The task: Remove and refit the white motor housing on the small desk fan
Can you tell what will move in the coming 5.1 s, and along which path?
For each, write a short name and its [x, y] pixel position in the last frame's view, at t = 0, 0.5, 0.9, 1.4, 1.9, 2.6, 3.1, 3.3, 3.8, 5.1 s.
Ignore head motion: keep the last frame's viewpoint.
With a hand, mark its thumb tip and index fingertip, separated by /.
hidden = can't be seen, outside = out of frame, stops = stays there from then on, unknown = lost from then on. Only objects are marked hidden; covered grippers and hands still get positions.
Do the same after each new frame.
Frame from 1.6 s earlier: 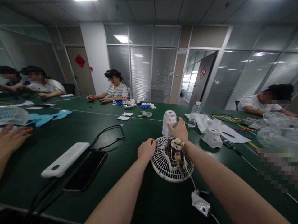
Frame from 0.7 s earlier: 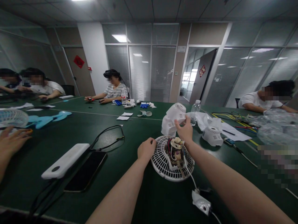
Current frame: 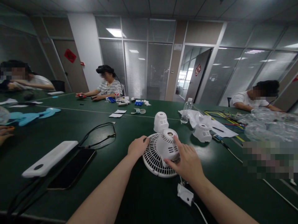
small white desk fan: [161, 159] [163, 160] [164, 160] [163, 159] [163, 163] [235, 181] [231, 187] [231, 187] [231, 187] [192, 170]
white vented motor housing: [168, 144] [169, 146] [169, 146] [169, 146] [171, 145] [248, 165] [236, 125] [212, 122] [203, 126] [204, 126]
left hand: [149, 137]/[148, 139] [149, 137]/[149, 140] [148, 137]/[149, 139] [146, 136]/[146, 142] [143, 137]/[143, 144] [144, 139]/[144, 146] stops
right hand: [167, 158]/[174, 135] [180, 151]/[181, 136] [185, 148]/[183, 139] [169, 161]/[179, 137] [173, 159]/[182, 135] [244, 172]/[269, 158] [228, 135]/[258, 117] [212, 130]/[228, 113] [204, 128]/[210, 126] [203, 171]/[202, 155]

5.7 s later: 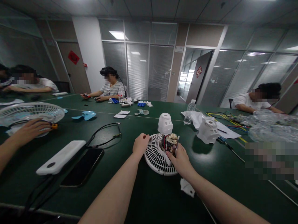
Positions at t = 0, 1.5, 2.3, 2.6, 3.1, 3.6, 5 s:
small white desk fan: [163, 154] [165, 154] [167, 159] [167, 159] [167, 159] [166, 159] [235, 170]
white vented motor housing: [165, 121] [176, 113] [174, 144] [174, 145] [175, 145] [174, 145] [254, 159]
left hand: [148, 134]/[149, 138] [153, 135]/[153, 136] [157, 138]/[156, 138] [157, 137]/[156, 138] [157, 138]/[156, 138] [157, 137]/[156, 136] [150, 138]/[151, 140]
right hand: [168, 151]/[172, 140] [172, 118]/[178, 117] [173, 156]/[183, 135] [175, 157]/[182, 136] [180, 154]/[183, 135] [176, 158]/[187, 136] [249, 167]/[275, 155]

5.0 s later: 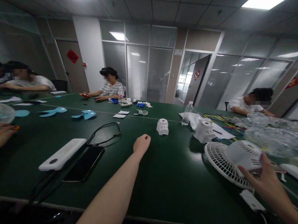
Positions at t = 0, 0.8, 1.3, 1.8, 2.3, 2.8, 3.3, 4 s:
small white desk fan: [227, 166] [223, 162] [223, 162] [217, 161] [166, 152] [165, 151] [165, 151] [164, 153]
white vented motor housing: [244, 156] [213, 121] [209, 125] stops
white vented motor housing: [162, 127] [162, 127] [162, 127] [162, 127] [162, 127] [162, 125] [172, 122] [170, 139]
right hand: [239, 163]/[262, 152] [207, 123]/[223, 120] [231, 139]/[244, 127] [233, 166]/[231, 160] [179, 148]/[176, 142] [163, 128]/[169, 122] [176, 123]/[180, 121] [176, 148]/[178, 134]

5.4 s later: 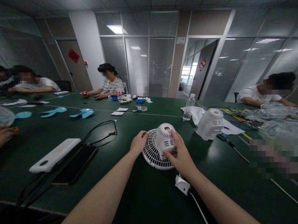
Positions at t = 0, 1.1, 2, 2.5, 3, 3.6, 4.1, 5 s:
small white desk fan: [158, 154] [160, 157] [215, 171] [227, 169] [227, 169] [227, 169] [227, 169] [224, 165]
white vented motor housing: [206, 128] [206, 128] [206, 128] [206, 128] [206, 128] [191, 126] [154, 125] [146, 122]
white vented motor housing: [212, 119] [212, 119] [212, 119] [212, 119] [212, 119] [193, 120] [154, 119] [148, 116]
white vented motor housing: [165, 139] [169, 142] [233, 155] [261, 146] [225, 126] [199, 112] [160, 111] [161, 108]
white vented motor housing: [203, 134] [203, 134] [203, 134] [203, 134] [203, 134] [188, 132] [154, 132] [146, 128]
left hand: [147, 132]/[148, 133] [146, 134]/[144, 141] [143, 137]/[144, 141] stops
right hand: [166, 150]/[171, 130] [167, 155]/[180, 132] [229, 164]/[250, 147] [252, 154]/[284, 144] unknown

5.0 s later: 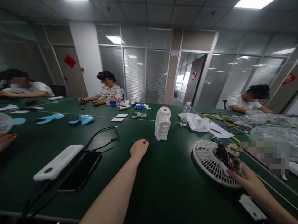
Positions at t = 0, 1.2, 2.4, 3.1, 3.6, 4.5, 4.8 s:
small white desk fan: [219, 163] [163, 157] [162, 157] [162, 157] [163, 157] [162, 161] [162, 161]
white vented motor housing: [164, 116] [164, 116] [165, 113] [163, 111] [172, 129] [169, 145] [169, 145]
left hand: [147, 142]/[148, 146] [150, 139]/[150, 139] stops
right hand: [226, 166]/[229, 158] [176, 134]/[178, 129] [164, 119]/[174, 109] [162, 117]/[171, 106] [175, 137]/[186, 121] [170, 156]/[170, 137] [173, 155]/[173, 136]

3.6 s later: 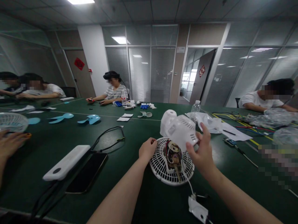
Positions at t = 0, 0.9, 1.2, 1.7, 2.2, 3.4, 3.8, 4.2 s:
small white desk fan: [171, 162] [169, 166] [169, 167] [170, 167] [171, 169] [170, 168] [173, 167] [173, 168]
white vented motor housing: [183, 132] [179, 150] [180, 149] [179, 149] [178, 151] [179, 152] [183, 152] [182, 151]
left hand: [156, 140]/[157, 141] [158, 141]/[158, 142] [158, 141]/[158, 141] [160, 142]/[161, 139] [161, 143]/[162, 140] [161, 143]/[161, 139] [162, 141]/[162, 140] [161, 151]/[161, 142]
right hand: [186, 140]/[200, 123] [181, 162]/[181, 141] [184, 161]/[184, 140] [182, 161]/[184, 139] [182, 163]/[182, 141] [185, 167]/[182, 141] [192, 168]/[189, 141] [192, 167]/[190, 140]

